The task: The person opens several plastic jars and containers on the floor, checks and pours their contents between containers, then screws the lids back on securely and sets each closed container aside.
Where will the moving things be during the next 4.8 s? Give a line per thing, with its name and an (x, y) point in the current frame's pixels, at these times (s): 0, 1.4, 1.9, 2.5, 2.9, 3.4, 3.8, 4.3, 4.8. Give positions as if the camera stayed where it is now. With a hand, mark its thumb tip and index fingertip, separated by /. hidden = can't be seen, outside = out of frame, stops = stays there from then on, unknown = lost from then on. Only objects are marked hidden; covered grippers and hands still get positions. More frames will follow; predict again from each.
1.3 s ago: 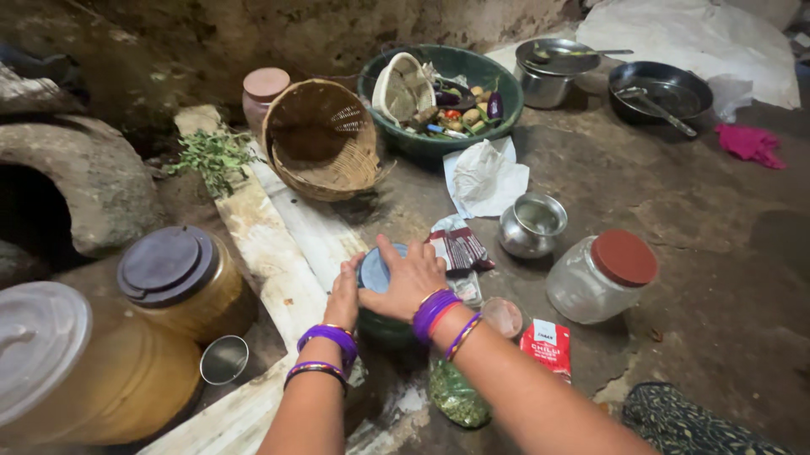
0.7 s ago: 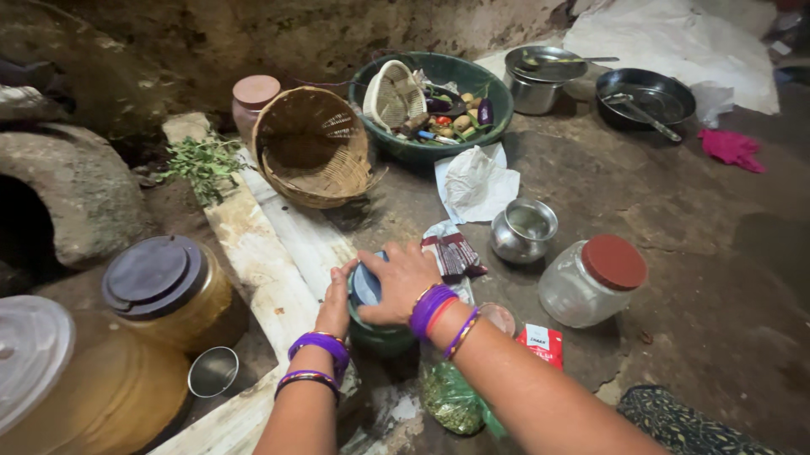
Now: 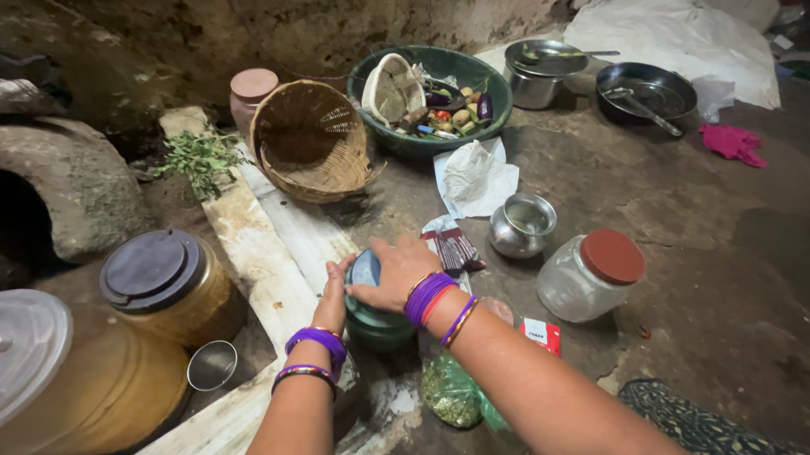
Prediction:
green plastic jar with blue lid: (377, 311) (381, 303) (373, 239) (381, 221) (373, 222) (341, 179) (78, 190) (69, 238) (146, 254)
left hand: (328, 264)/(353, 257) (342, 266)/(348, 260) (346, 273)/(341, 263) (354, 281)/(359, 275) (346, 263)/(342, 257) (297, 181)/(275, 164) outside outside (2, 174)/outside
right hand: (352, 293)/(376, 243) (367, 344)/(403, 282) (379, 266)/(394, 211) (361, 212)/(388, 167) (357, 219)/(379, 170) (313, 173)/(341, 108) (3, 197)/(28, 76) outside (103, 217)/(99, 114)

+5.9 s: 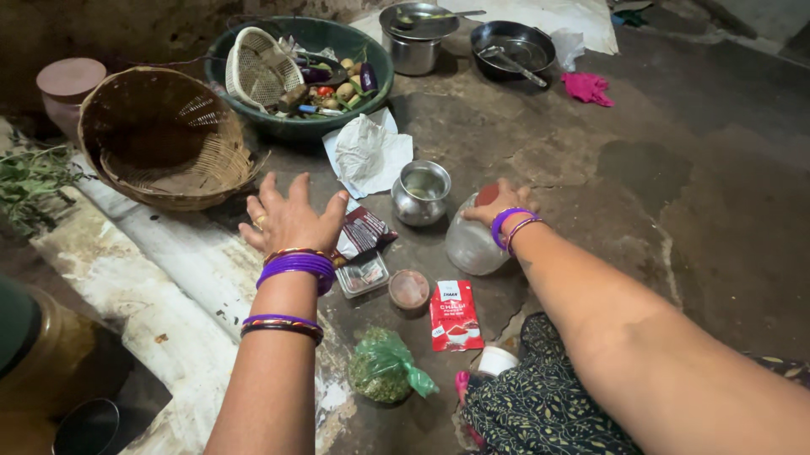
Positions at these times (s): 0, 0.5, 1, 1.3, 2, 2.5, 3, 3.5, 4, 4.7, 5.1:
clear plastic jar: (481, 239) (445, 157) (277, 284) (271, 294) (257, 299) (276, 303) (287, 303) (291, 304) (285, 297) (280, 305) (279, 313)
red jar lid: (497, 202) (479, 93) (281, 236) (273, 258) (261, 283) (336, 263) (346, 266) (346, 266) (350, 274) (293, 252) (263, 288)
left hand: (346, 200)/(305, 176) (362, 195)/(324, 162) (308, 296)/(239, 224) (307, 315)/(233, 252) (288, 319)/(242, 253) (264, 349)/(254, 262) (272, 352)/(276, 261) (273, 352)/(281, 260) (293, 332)/(254, 258) (287, 332)/(235, 274) (286, 335)/(238, 272)
right hand: (464, 218)/(501, 181) (441, 118)/(474, 85) (247, 252)/(290, 212) (245, 275)/(285, 239) (277, 320)/(228, 264) (333, 287)/(323, 243) (344, 295)/(335, 241) (344, 294)/(335, 240) (349, 291)/(355, 228) (321, 238)/(310, 230) (279, 302)/(254, 252)

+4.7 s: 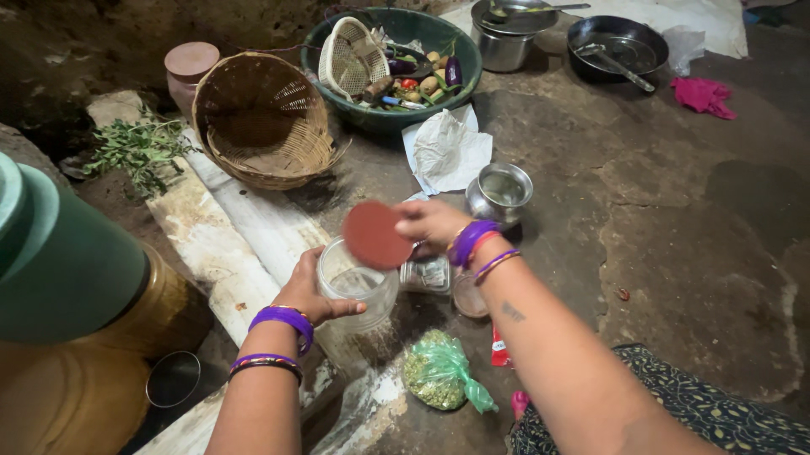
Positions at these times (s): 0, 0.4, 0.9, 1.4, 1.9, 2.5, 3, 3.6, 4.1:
clear plastic jar: (358, 284) (356, 292) (352, 290) (351, 294) (350, 291) (351, 286) (354, 283) (345, 261) (305, 223)
red jar lid: (377, 235) (350, 265) (348, 262) (346, 264) (346, 262) (349, 257) (351, 254) (362, 227) (310, 199)
left hand: (362, 311)/(319, 249) (361, 313)/(322, 248) (359, 313)/(324, 248) (361, 311)/(324, 252) (360, 310)/(321, 252) (362, 305)/(321, 248) (363, 303)/(320, 245) (355, 283)/(300, 226) (322, 269)/(273, 225)
right hand: (402, 226)/(392, 217) (359, 281)/(342, 230) (334, 294)/(360, 239) (326, 288)/(348, 241) (330, 286)/(344, 239) (332, 289)/(335, 231) (331, 287)/(339, 224) (338, 256)/(369, 187) (289, 232)/(320, 184)

